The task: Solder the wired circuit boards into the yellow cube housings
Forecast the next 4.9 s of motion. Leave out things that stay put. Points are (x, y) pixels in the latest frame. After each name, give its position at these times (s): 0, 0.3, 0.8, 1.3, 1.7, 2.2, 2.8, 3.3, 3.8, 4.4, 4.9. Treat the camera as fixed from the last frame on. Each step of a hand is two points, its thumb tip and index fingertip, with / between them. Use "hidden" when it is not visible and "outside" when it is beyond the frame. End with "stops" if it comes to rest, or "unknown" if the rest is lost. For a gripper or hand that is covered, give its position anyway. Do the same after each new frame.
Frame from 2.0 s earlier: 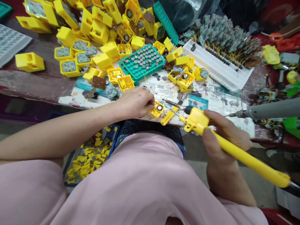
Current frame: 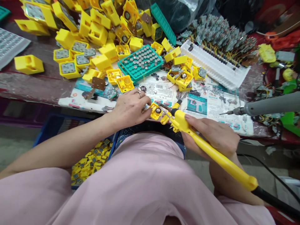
yellow soldering gun: (197, 136) (193, 126) (187, 111) (205, 116) (224, 118) (201, 132) (185, 135) (188, 136) (196, 110) (220, 98) (225, 101)
yellow utility knife: (168, 117) (168, 117) (168, 117) (168, 117) (168, 117) (168, 117) (168, 117) (168, 117) (168, 117) (194, 105) (203, 106)
yellow cube housing with wired board: (156, 112) (156, 113) (156, 110) (156, 110) (155, 107) (157, 108) (158, 109) (157, 108) (155, 108) (144, 90) (151, 98)
left hand: (151, 106)/(147, 105) (149, 110)/(144, 110) (152, 101)/(150, 103) (152, 104)/(150, 107) (152, 102)/(149, 102) (152, 100)/(153, 100) (151, 102)/(152, 102) (151, 101)/(152, 101) (159, 116)/(154, 95) (136, 86)/(151, 93) (148, 99)/(151, 89)

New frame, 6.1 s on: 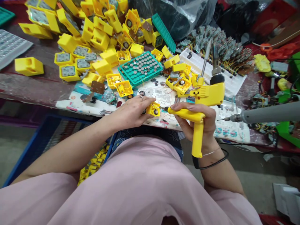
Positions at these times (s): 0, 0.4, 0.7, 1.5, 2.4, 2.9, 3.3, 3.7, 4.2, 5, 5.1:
yellow soldering gun: (204, 103) (232, 105) (231, 111) (197, 120) (214, 124) (212, 125) (197, 115) (204, 113) (177, 109) (172, 111) (172, 110)
yellow utility knife: (185, 114) (208, 109) (206, 114) (177, 121) (192, 124) (197, 126) (189, 121) (187, 116) (188, 112) stops
yellow cube housing with wired board: (154, 110) (154, 108) (154, 102) (157, 111) (114, 80) stops
yellow cube housing with wired board: (182, 86) (182, 86) (182, 86) (182, 86) (182, 86) (182, 86) (183, 85) (171, 100) (162, 114) (158, 115) (156, 117)
left hand: (150, 113)/(155, 100) (153, 115)/(154, 98) (151, 99)/(158, 101) (156, 106)/(161, 108) (164, 93)/(164, 96) (167, 105)/(169, 106) (175, 88)/(182, 81) (166, 100)/(162, 101) (157, 114)/(153, 114) (156, 110)/(150, 108) (154, 109)/(148, 108)
right hand: (175, 119)/(187, 110) (193, 114)/(221, 106) (187, 117)/(221, 114) (168, 123)/(178, 123) (181, 125)/(193, 126) (190, 127)/(193, 124) (191, 119)/(185, 114) (182, 121)/(189, 114) (161, 120)/(164, 110) (155, 120)/(159, 110) (152, 124)/(159, 110)

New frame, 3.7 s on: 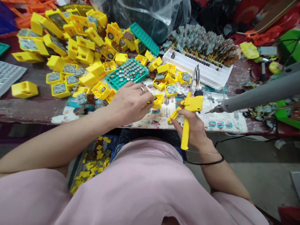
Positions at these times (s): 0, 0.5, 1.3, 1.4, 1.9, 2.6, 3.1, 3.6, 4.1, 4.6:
yellow soldering gun: (190, 109) (164, 109) (160, 112) (160, 110) (155, 110) (172, 119) (182, 135) (171, 144) (170, 145) (174, 142)
yellow cube housing with wired board: (157, 101) (152, 116) (148, 117) (146, 120) (144, 120) (144, 118) (146, 118) stops
left hand: (152, 102)/(150, 103) (146, 116)/(144, 117) (145, 113)/(140, 111) (144, 113)/(139, 112) (139, 115)/(135, 116) (143, 114)/(142, 114) (143, 114)/(143, 113) (143, 113)/(141, 115) stops
right hand: (172, 121)/(176, 113) (151, 122)/(152, 112) (146, 123)/(148, 112) (143, 127)/(147, 112) (141, 125)/(142, 112) (160, 133)/(158, 114) (172, 134)/(177, 121) (160, 140)/(166, 140) (159, 141)/(165, 142) (160, 137)/(165, 142)

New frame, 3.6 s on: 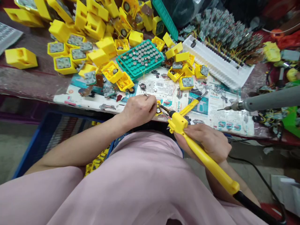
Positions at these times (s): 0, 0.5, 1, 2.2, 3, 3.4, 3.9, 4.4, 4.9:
yellow soldering gun: (190, 139) (188, 140) (194, 138) (199, 111) (228, 105) (224, 106) (213, 92) (235, 97) (245, 106)
yellow utility knife: (190, 107) (190, 107) (190, 107) (186, 111) (210, 109) (201, 113) (192, 102) (213, 102) (216, 107)
yellow cube housing with wired board: (157, 109) (158, 109) (158, 109) (153, 110) (155, 99) (158, 105) (159, 105) (156, 102) (156, 95)
left hand: (155, 104)/(152, 106) (155, 104)/(152, 106) (154, 104)/(152, 105) (155, 117)/(150, 108) (154, 99)/(154, 93) (153, 110)/(157, 99) (153, 107)/(158, 101) (157, 108)/(158, 97) (150, 92)/(159, 93)
right hand: (176, 133)/(185, 134) (175, 134)/(183, 136) (178, 130)/(186, 136) (192, 116)/(187, 113) (198, 113)/(215, 104) (189, 116)/(206, 110) (182, 107)/(193, 100) (197, 106)/(220, 96) (196, 110)/(233, 106)

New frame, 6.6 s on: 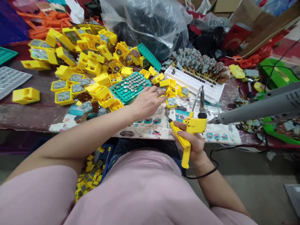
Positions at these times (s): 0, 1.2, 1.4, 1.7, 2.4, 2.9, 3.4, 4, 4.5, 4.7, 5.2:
yellow soldering gun: (193, 128) (174, 124) (175, 121) (181, 121) (165, 118) (168, 120) (175, 117) (180, 118) (170, 122) stops
yellow utility knife: (178, 133) (167, 133) (167, 132) (159, 136) stops
yellow cube housing with wired board: (172, 103) (149, 125) (149, 126) (149, 127) (149, 125) (153, 124) (154, 123) (153, 123) (143, 127) stops
grey wired circuit board: (172, 101) (149, 125) (149, 125) (149, 126) (150, 124) (152, 126) (161, 123) (166, 125) (156, 132) (156, 130) (155, 129)
left hand: (160, 102)/(166, 101) (148, 130)/(144, 118) (149, 130)/(144, 120) (146, 123)/(143, 119) (143, 121)/(142, 122) (148, 125)/(151, 120) (147, 123)/(151, 120) (149, 119)/(151, 119) (140, 122)/(145, 122) (138, 123)/(144, 121) (146, 133)/(148, 124)
right hand: (173, 135)/(177, 132) (170, 130)/(163, 129) (172, 131)/(163, 126) (167, 132)/(166, 126) (153, 128)/(153, 119) (151, 131)/(155, 119) (161, 129)/(164, 115) (165, 132)/(169, 118) (157, 138)/(157, 126) (156, 138)/(160, 124) (156, 136)/(160, 124)

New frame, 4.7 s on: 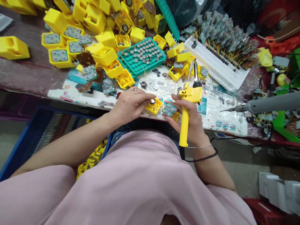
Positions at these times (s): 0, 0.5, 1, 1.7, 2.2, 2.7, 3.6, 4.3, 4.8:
yellow soldering gun: (188, 103) (188, 103) (204, 99) (205, 101) (204, 102) (202, 102) (186, 102) (173, 97) (175, 98)
yellow cube housing with wired board: (154, 106) (155, 107) (161, 103) (165, 108) (160, 109) (160, 110) (152, 105) (149, 106) (153, 106)
grey wired circuit board: (170, 110) (169, 108) (181, 100) (183, 101) (182, 103) (181, 102) (162, 109) (155, 105) (164, 107)
left hand: (149, 100)/(154, 100) (156, 113)/(159, 103) (159, 93)/(167, 101) (163, 101)/(167, 106) (156, 103)/(164, 108) (158, 104)/(163, 109) (146, 101)/(147, 102) (148, 104)/(147, 105) (149, 104)/(150, 105)
right hand: (167, 119)/(175, 103) (167, 117)/(175, 104) (183, 105)/(193, 95) (183, 108)/(193, 98) (180, 111)/(193, 99) (179, 110)/(190, 99) (161, 118)/(171, 104) (156, 113)/(160, 98) (160, 113)/(161, 99)

